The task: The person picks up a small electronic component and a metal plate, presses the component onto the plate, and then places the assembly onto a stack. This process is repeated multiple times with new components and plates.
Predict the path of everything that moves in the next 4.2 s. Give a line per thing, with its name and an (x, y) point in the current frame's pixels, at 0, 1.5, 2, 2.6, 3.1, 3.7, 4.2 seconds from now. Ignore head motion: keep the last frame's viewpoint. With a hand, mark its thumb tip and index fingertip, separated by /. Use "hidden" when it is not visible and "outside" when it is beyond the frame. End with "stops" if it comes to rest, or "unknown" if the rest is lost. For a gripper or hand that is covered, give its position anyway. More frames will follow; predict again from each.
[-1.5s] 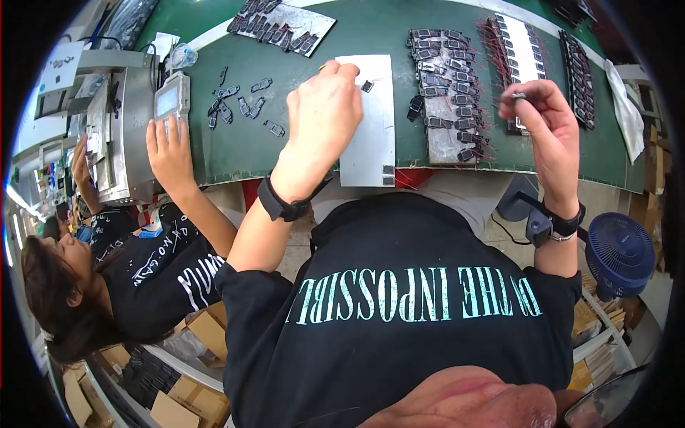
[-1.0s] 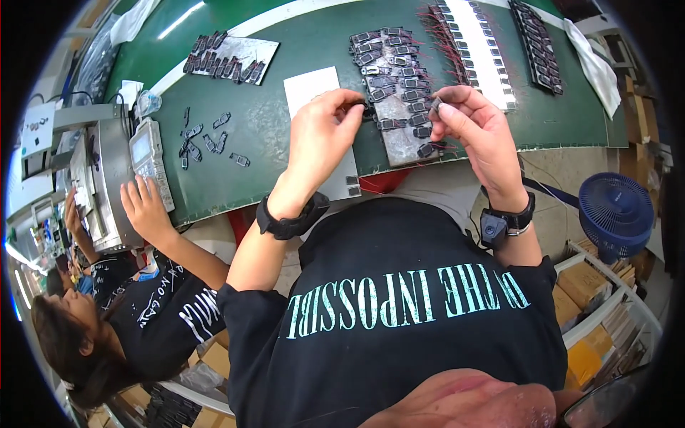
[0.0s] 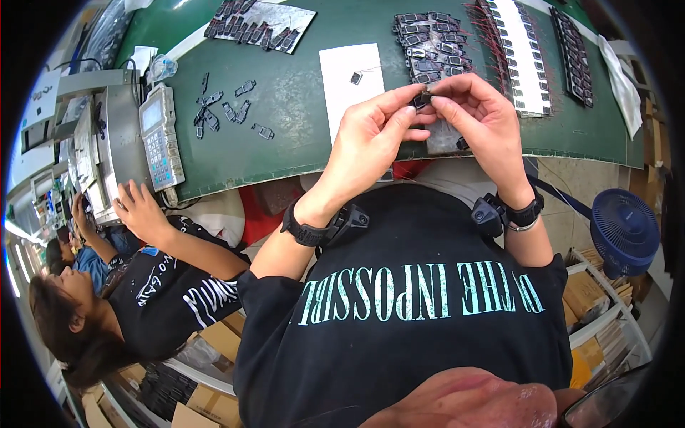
small black metal plate: (417, 103) (423, 102) (421, 105) (432, 106) (431, 111) (428, 112) (423, 114)
left hand: (412, 106)/(423, 87) (414, 101)/(418, 94) (412, 104)/(415, 98) (417, 105)/(424, 97) (418, 113)/(420, 102) (418, 115)/(418, 112) (414, 117)/(411, 117)

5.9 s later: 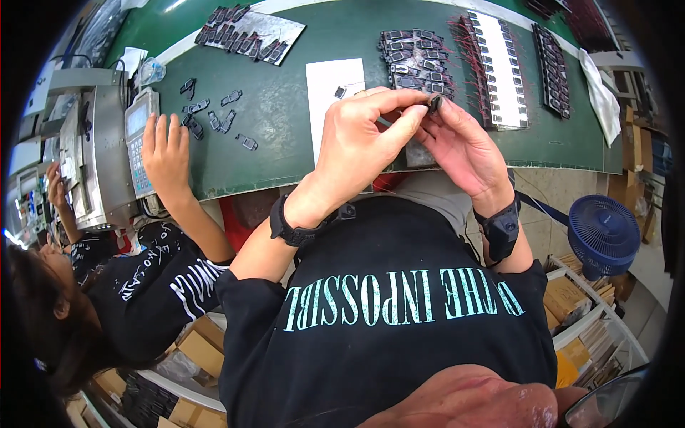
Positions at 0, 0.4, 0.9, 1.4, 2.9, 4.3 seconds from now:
small black wired component: (435, 104) (432, 101) (443, 91) (434, 97) (426, 96) (386, 116)
small black metal plate: (428, 107) (424, 104) (425, 104) (425, 104) (415, 105) (376, 117)
left hand: (417, 113)/(420, 104) (414, 110)/(415, 104) (417, 128)/(415, 126) (408, 111)/(406, 107) (401, 110)/(403, 103) (361, 129)/(361, 115)
right hand: (451, 103)/(426, 96) (449, 103)/(424, 94) (457, 94)/(430, 87) (453, 100)/(429, 90) (445, 98)/(420, 88) (396, 132)/(391, 117)

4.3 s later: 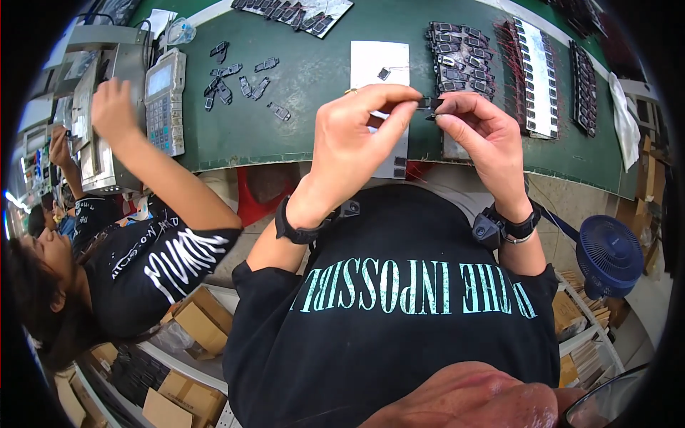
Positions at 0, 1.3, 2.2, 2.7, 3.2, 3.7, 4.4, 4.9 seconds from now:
small black wired component: (437, 104) (447, 147) (455, 157) (476, 132) (481, 113) (440, 105) (437, 114) (439, 116)
small black metal plate: (427, 104) hidden hidden (393, 113) (396, 113) (432, 109) (436, 115) (438, 118)
left hand: (411, 113)/(413, 99) (428, 140)/(431, 135) (411, 134)/(415, 140) (357, 121)/(351, 117) (384, 126)/(382, 112) (425, 123)/(425, 102) (424, 120)/(429, 105) (427, 118)/(434, 108)
right hand: (443, 121)/(439, 106) (453, 145)/(460, 124) (456, 154)/(456, 133) (480, 133)/(475, 119) (491, 113)/(479, 104) (453, 118)/(448, 109) (451, 116)/(447, 107) (446, 115)/(444, 97)

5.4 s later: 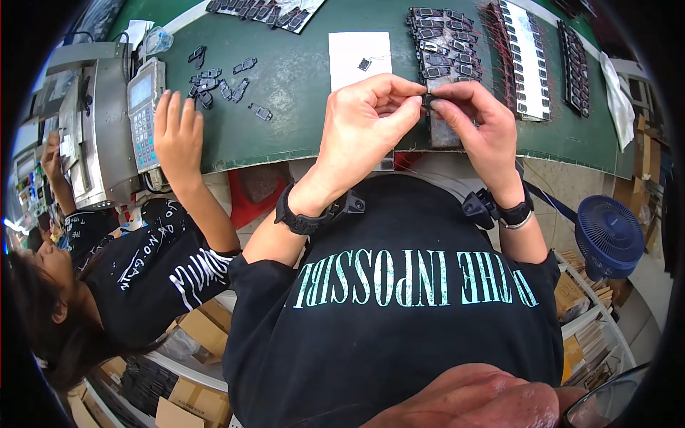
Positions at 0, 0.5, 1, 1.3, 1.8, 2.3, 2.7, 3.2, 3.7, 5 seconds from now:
small black wired component: (427, 101) (428, 99) (427, 98) (426, 94) (424, 96) (429, 101) (430, 106) (429, 111) (435, 150) (438, 85)
small black metal plate: (426, 103) (427, 101) (426, 100) (425, 97) (423, 99) (428, 103) (429, 108) (428, 115) (434, 151) (437, 85)
right hand: (438, 107)/(436, 94) (442, 108)/(441, 92) (441, 106)/(440, 90) (439, 106)/(438, 91) (439, 101)/(434, 93) (439, 103)/(433, 96) (439, 104)/(435, 94) (437, 113)/(429, 102) (442, 158)/(442, 146) (460, 90)/(451, 78)

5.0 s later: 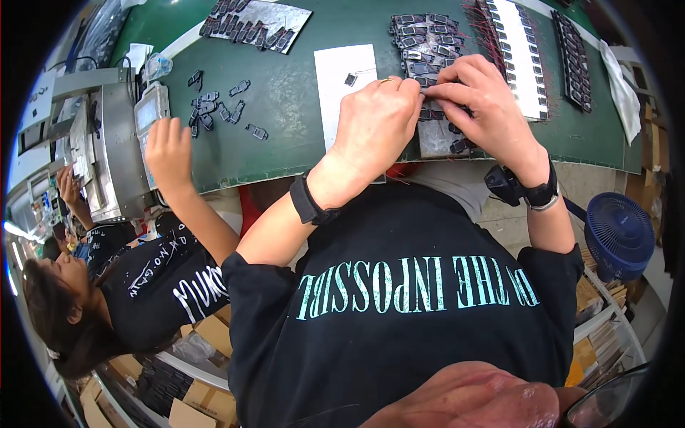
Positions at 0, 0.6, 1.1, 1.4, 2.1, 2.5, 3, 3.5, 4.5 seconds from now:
small black wired component: (424, 94) (407, 72) hidden hidden hidden hidden hidden hidden hidden
small black metal plate: (423, 95) (406, 73) hidden hidden hidden hidden hidden hidden hidden
small black wired component: (351, 79) (348, 78) (358, 76) (352, 74) (416, 110) (509, 101) (421, 124) (416, 117) (422, 140)
small black metal plate: (257, 132) (257, 132) (257, 132) (257, 132) (280, 121) (297, 114) (417, 125) (413, 118) (418, 139)
left hand: (417, 99)/(405, 103) (347, 85)/(340, 81) (352, 84)/(347, 79) (351, 83)/(344, 76) (254, 140)/(254, 130) (300, 126)/(300, 113) (411, 129)/(418, 115) (410, 125)/(417, 102) (409, 148)/(415, 133)
right hand: (450, 97)/(439, 85) (426, 80)/(410, 65) (383, 86)/(368, 65) (366, 76)/(357, 62) (422, 109)/(409, 97) (513, 105)/(499, 85) (435, 133)/(429, 122) (435, 121)/(430, 112) (430, 138)/(428, 127)

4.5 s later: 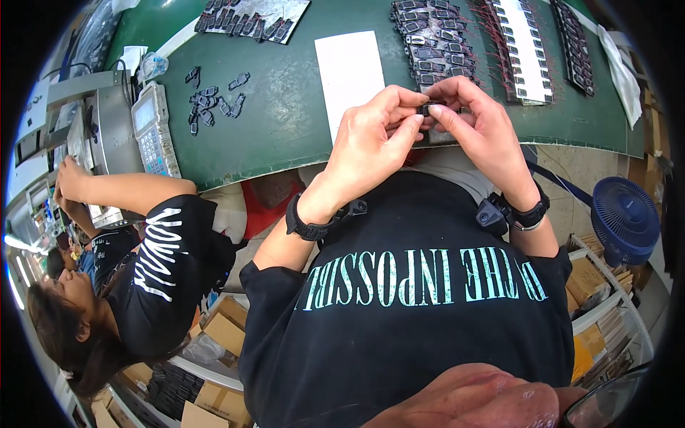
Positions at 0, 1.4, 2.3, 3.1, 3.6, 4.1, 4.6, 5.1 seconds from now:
small black wired component: (430, 108) (423, 37) (405, 32) hidden hidden hidden hidden hidden
small black metal plate: (426, 109) (419, 38) (403, 32) hidden hidden hidden hidden hidden
small black metal plate: hidden hidden (321, 39) (229, 115) (344, 86) (341, 82) (377, 72) (383, 72)
small black wired component: (382, 141) (382, 141) (382, 141) (382, 141) (374, 132) (364, 109) (378, 63) (383, 69)
left hand: (417, 118)/(422, 103) (421, 100)/(411, 97) (313, 46)/(311, 50) (225, 125)/(228, 124) (327, 86)/(328, 89) (325, 79)/(330, 74) (372, 81)/(372, 61) (377, 80)/(377, 60)
right hand: (439, 106)/(435, 95) (436, 41)/(430, 32) (428, 43)/(416, 30) (351, 100)/(346, 92) (392, 136)/(386, 126) (385, 114)/(378, 103) (394, 66)/(386, 57) (400, 70)/(395, 61)

